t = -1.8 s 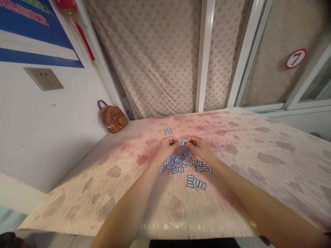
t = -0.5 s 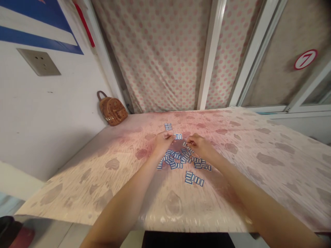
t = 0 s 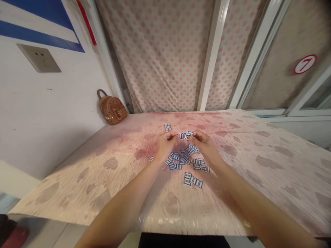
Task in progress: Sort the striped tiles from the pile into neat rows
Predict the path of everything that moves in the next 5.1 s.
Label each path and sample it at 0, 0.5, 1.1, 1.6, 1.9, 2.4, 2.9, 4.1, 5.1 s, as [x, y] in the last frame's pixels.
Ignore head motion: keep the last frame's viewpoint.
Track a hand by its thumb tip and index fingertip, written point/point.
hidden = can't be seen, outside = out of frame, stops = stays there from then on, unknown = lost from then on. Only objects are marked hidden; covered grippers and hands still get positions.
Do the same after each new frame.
stack of blue-and-white striped tiles: [182, 136] [184, 136] [186, 137] [187, 137] [187, 138] [186, 137] [185, 137] [176, 131] [167, 126]
left hand: [180, 135]/[180, 137] [181, 136]/[182, 137] [183, 137]/[185, 137] [184, 138]/[186, 139] [184, 139]/[186, 139] [182, 138]/[184, 138] [181, 136]/[183, 137] [172, 131]/[173, 132] [163, 126]/[166, 126]
right hand: [189, 136]/[191, 139] [187, 138]/[190, 141] [187, 140]/[191, 145] [187, 141]/[191, 145] [188, 141]/[191, 146] [190, 137]/[191, 138] [187, 141]/[182, 131] [187, 149]/[186, 148] [170, 152]/[168, 150]

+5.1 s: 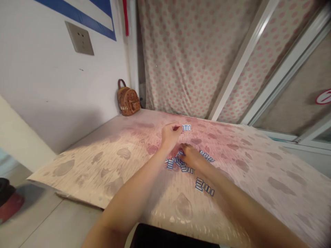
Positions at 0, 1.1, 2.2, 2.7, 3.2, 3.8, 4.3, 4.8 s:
stack of blue-and-white striped tiles: [186, 128] [204, 139] stops
left hand: [182, 128]/[184, 129] [199, 138]/[201, 139] [199, 139]/[200, 139] [200, 139]/[201, 139] [200, 138]/[201, 139] [199, 139]/[202, 140] [200, 138]/[201, 139] [200, 136]/[201, 138]
right hand: [182, 154]/[180, 152] [212, 140]/[212, 143] [206, 142]/[211, 135] [204, 144]/[201, 136] [202, 144]/[201, 136] [202, 144]/[200, 136] [201, 144]/[201, 135] [203, 143]/[204, 135]

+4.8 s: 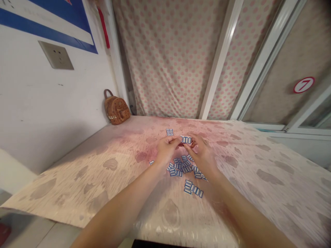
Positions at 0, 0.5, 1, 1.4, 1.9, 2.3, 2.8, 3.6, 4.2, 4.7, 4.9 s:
stack of blue-and-white striped tiles: [187, 140] [187, 142] [177, 135] [174, 133] [175, 133] [176, 133] [180, 136] [185, 140] stops
blue-and-white striped tile: [188, 186] [188, 186] [188, 186] [188, 185] [181, 155] [187, 137] [194, 139] [190, 142] hidden hidden hidden
left hand: [183, 137]/[184, 139] [184, 140]/[184, 141] [174, 134]/[174, 134] [169, 132]/[170, 132] [171, 133]/[172, 133] [173, 132]/[174, 133] [176, 136]/[177, 136] [182, 139]/[183, 139] stops
right hand: [187, 144]/[187, 136] [189, 142]/[189, 146] [184, 154]/[185, 157] [191, 187]/[185, 179] [186, 153]/[186, 154] [189, 138]/[189, 137] [190, 141]/[191, 144] [184, 143]/[184, 153] [186, 143]/[186, 151] [191, 141]/[189, 148] [191, 141]/[189, 148]

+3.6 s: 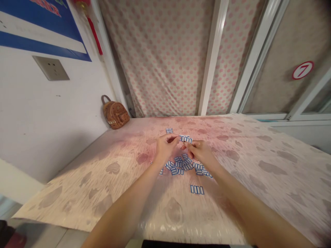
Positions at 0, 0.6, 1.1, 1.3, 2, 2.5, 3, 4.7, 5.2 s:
stack of blue-and-white striped tiles: [183, 138] [186, 139] [185, 138] [185, 138] [185, 138] [185, 138] [184, 139] [170, 136] [170, 136]
left hand: [180, 138]/[181, 138] [182, 138]/[183, 138] [182, 138]/[182, 138] [182, 138]/[182, 138] [181, 137]/[181, 138] [181, 137]/[181, 138] [182, 138]/[181, 138] [167, 138]/[164, 136] [169, 136]/[166, 136]
right hand: [182, 142]/[183, 152] [185, 141]/[185, 150] [189, 139]/[187, 146] [189, 139]/[187, 147] [185, 142]/[186, 131] [185, 141]/[185, 133] [190, 138]/[190, 142] [201, 140]/[198, 139] [201, 140]/[197, 139]

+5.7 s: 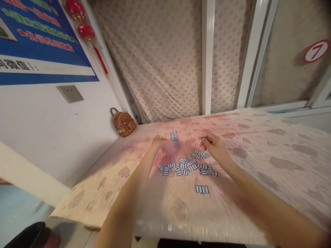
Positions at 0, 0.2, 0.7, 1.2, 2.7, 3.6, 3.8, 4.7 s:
blue-and-white striped tile: hidden hidden hidden [199, 153] [193, 151] [199, 138] [199, 139] [214, 127]
right hand: [203, 139]/[200, 140] [202, 140]/[200, 141] [197, 133]/[195, 135] [207, 149]/[208, 153] [195, 149]/[197, 150] [203, 137]/[205, 140] [202, 138]/[204, 141] [218, 126]/[219, 130]

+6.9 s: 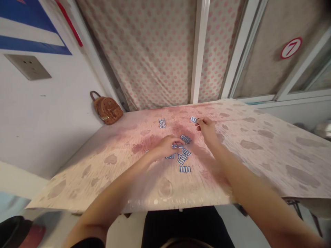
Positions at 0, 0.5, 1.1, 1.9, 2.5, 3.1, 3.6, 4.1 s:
blue-and-white striped tile: [194, 120] [193, 119] [181, 122] [175, 128] stops
blue-and-white striped tile: hidden [184, 146] [169, 127] [173, 129] hidden hidden hidden hidden
left hand: [180, 149]/[182, 146] [186, 152]/[187, 150] [170, 128]/[168, 130] [172, 129]/[173, 129] [175, 128]/[174, 130] [174, 127]/[174, 130] [174, 128]/[173, 130] [171, 128]/[172, 130]
right hand: [198, 120]/[197, 123] [197, 118]/[197, 122] [185, 123]/[186, 126] [179, 128]/[180, 130] [179, 128]/[180, 130] [179, 127]/[180, 130] [178, 129]/[178, 122] [176, 131]/[171, 124]

